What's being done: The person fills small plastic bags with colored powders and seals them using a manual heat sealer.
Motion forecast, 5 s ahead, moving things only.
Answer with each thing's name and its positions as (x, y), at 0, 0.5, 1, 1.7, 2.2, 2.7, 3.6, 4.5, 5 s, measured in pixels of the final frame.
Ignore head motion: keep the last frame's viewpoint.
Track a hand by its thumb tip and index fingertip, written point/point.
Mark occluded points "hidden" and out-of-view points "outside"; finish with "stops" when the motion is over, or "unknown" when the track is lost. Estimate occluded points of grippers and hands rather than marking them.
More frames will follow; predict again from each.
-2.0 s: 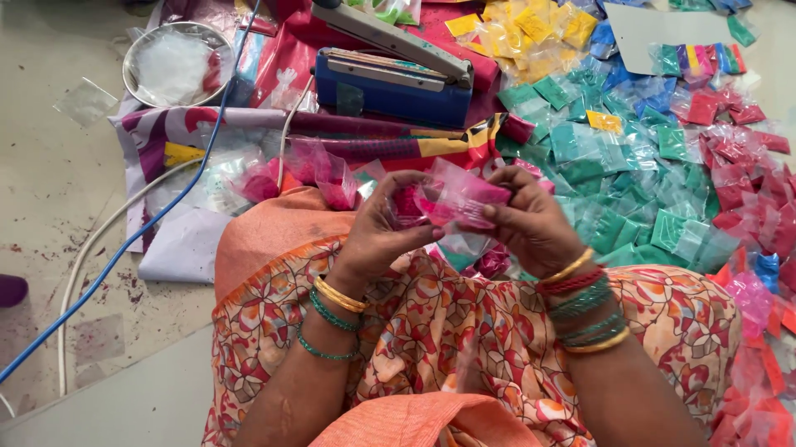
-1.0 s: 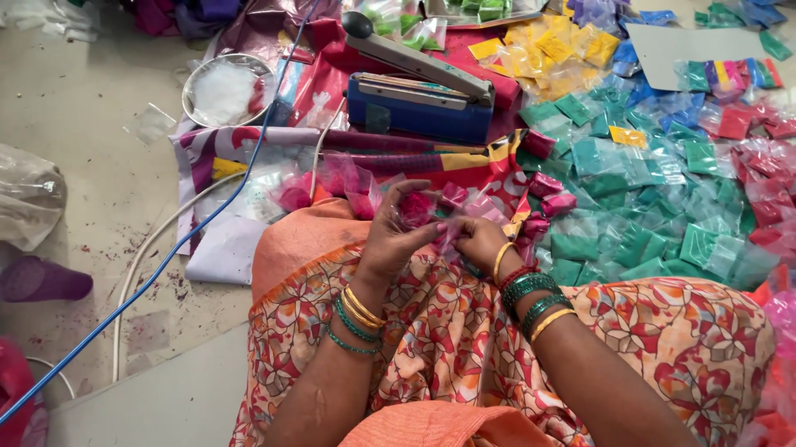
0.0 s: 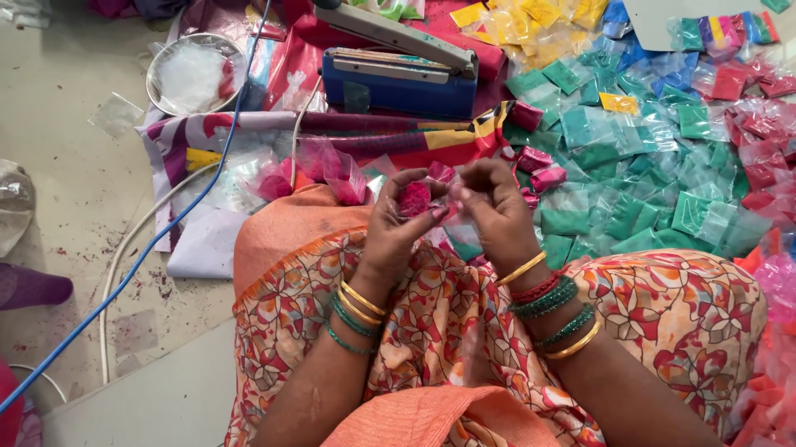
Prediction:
small clear bag of magenta powder: (419, 199) (443, 207) (456, 220) (495, 161) (505, 160) (512, 157) (494, 157) (477, 181) (458, 193)
left hand: (439, 210)/(424, 173) (469, 209)/(436, 161) (368, 268)/(329, 220) unknown
right hand: (463, 190)/(464, 174) (466, 209)/(453, 211) (477, 209)/(461, 204) (509, 175)/(516, 159) (522, 165)/(510, 142) (525, 165)/(518, 147) (512, 164)/(510, 150) (475, 190)/(478, 164) (461, 201)/(453, 179)

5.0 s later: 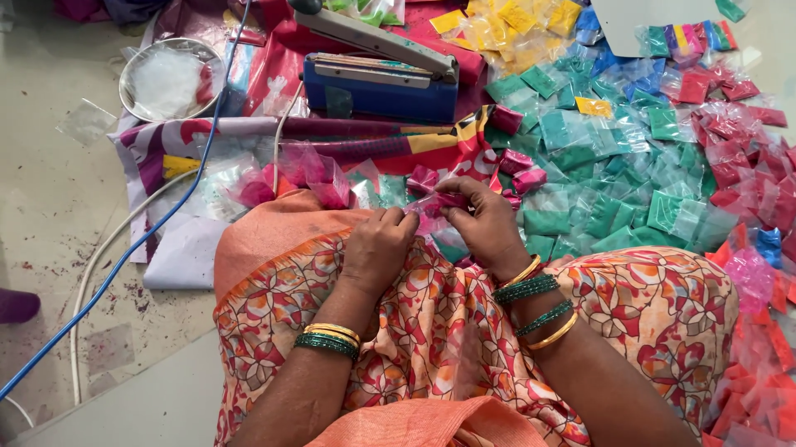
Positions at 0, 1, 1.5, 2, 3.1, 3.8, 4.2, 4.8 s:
small clear bag of magenta powder: (443, 201) (426, 205) (427, 206) (424, 206) (426, 205) (443, 194) (448, 191) (436, 195)
left hand: (404, 228)/(408, 219) (401, 223)/(406, 214) (401, 222)/(405, 214) (401, 221)/(405, 213) (400, 221)/(406, 210) (396, 220)/(402, 210) (393, 217)/(400, 203) (393, 216)/(401, 202)

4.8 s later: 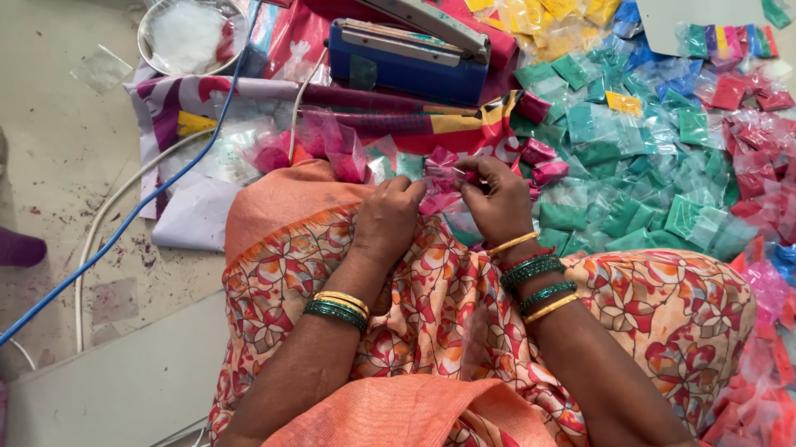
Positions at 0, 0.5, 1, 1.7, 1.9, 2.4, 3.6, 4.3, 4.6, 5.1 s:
small clear bag of magenta powder: (458, 179) (462, 174) (497, 158) (497, 162) (509, 166) (508, 172) (469, 172) (489, 187) (493, 193) (487, 188)
left hand: (410, 197)/(420, 183) (405, 199)/(414, 184) (400, 198)/(413, 178) (486, 171)/(486, 156) (490, 172)/(495, 163) (488, 170)/(489, 158) (463, 159)/(450, 124) (487, 178)/(490, 163) (473, 181)/(474, 174) (465, 176)/(469, 173)
right hand: (462, 183)/(458, 165) (476, 175)/(479, 165) (528, 156)/(510, 151) (517, 158)/(512, 140) (535, 174)/(527, 138) (539, 179)/(535, 163) (498, 177)/(488, 171) (490, 197)/(488, 188) (521, 183)/(521, 181) (519, 174)/(514, 170)

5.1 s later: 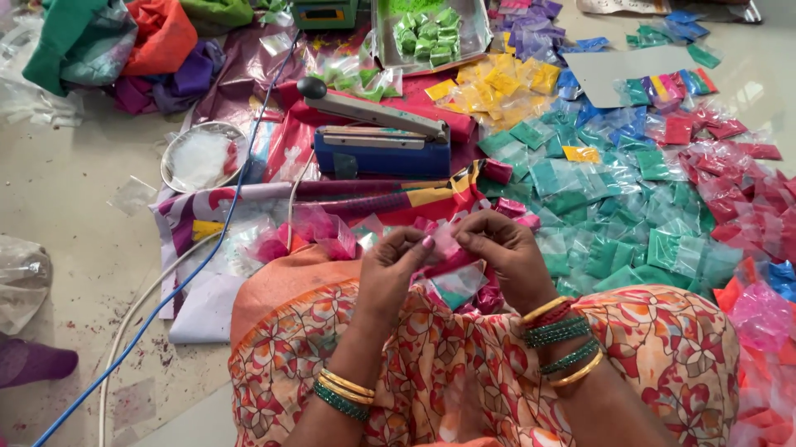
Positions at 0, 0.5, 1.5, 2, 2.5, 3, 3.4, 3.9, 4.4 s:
small clear bag of magenta powder: (445, 252) (448, 250) (438, 221) (392, 187) (392, 170) stops
blue heat sealer with grey lever: (382, 150) (382, 150) (382, 150) (382, 150) (383, 161) (387, 166) stops
left hand: (426, 244)/(430, 240) (432, 248)/(438, 244) (388, 227)/(378, 211) (342, 83)/(316, 57) (364, 73)/(338, 62) (351, 93)/(327, 89) (348, 111)/(331, 97) (349, 116)/(331, 113) (355, 118)/(335, 92)
right hand: (467, 237)/(462, 234) (460, 240)/(460, 243) (449, 228)/(448, 222) (399, 189)/(399, 188) (396, 172)/(397, 175) (400, 168)/(403, 166) (402, 166)/(405, 168) (411, 168)/(405, 180) (421, 170)/(404, 182)

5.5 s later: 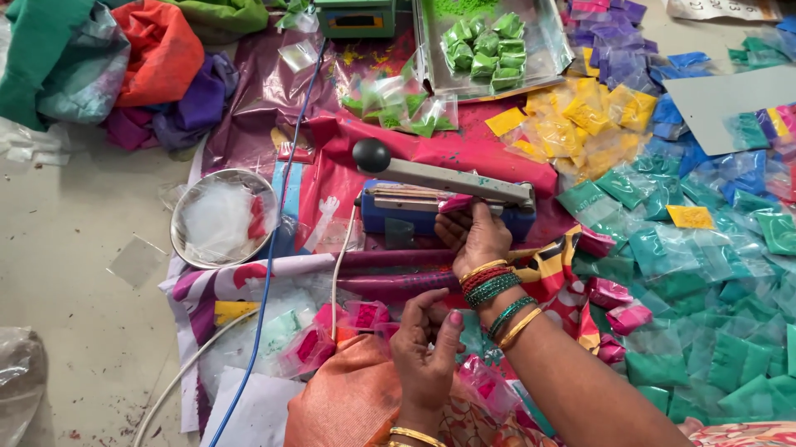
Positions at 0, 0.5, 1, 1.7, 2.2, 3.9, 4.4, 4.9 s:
small clear bag of magenta powder: (458, 202) (460, 204) (474, 252) (513, 325) (514, 330) (583, 313) hidden hidden
left hand: (457, 314)/(445, 293) (459, 314)/(455, 300) (456, 293)/(429, 271) (509, 335)/(510, 330) (497, 324)/(499, 316) (494, 346)/(475, 307) outside/(403, 431) outside
right hand: (479, 197)/(469, 202) (453, 206)/(452, 209) (476, 273)/(475, 257) (536, 331)/(530, 323) (539, 324)/(532, 315) (607, 312)/(591, 298) unknown

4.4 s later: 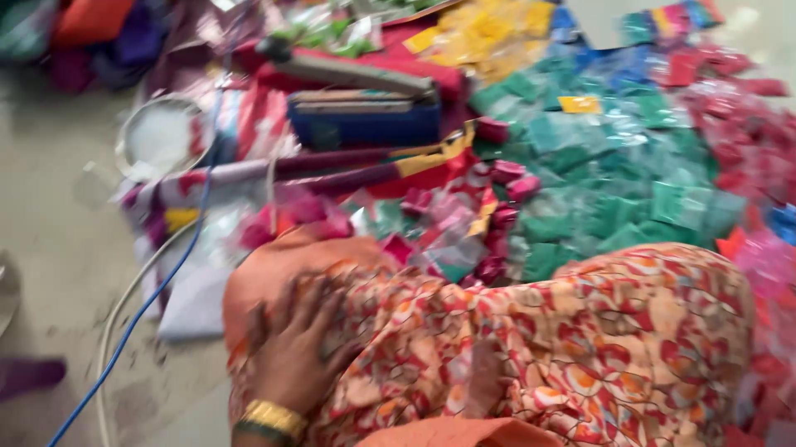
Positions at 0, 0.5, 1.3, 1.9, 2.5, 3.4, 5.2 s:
purple, red and yellow printed plastic sheet: (331, 168) (331, 168) (331, 168) (335, 187) (332, 180) stops
left hand: (359, 343)/(335, 291) (407, 343)/(410, 333) (427, 348)/(433, 316) (345, 193)/(341, 183) (353, 197)/(351, 192) (366, 196)/(361, 161) (198, 180)/(162, 174)

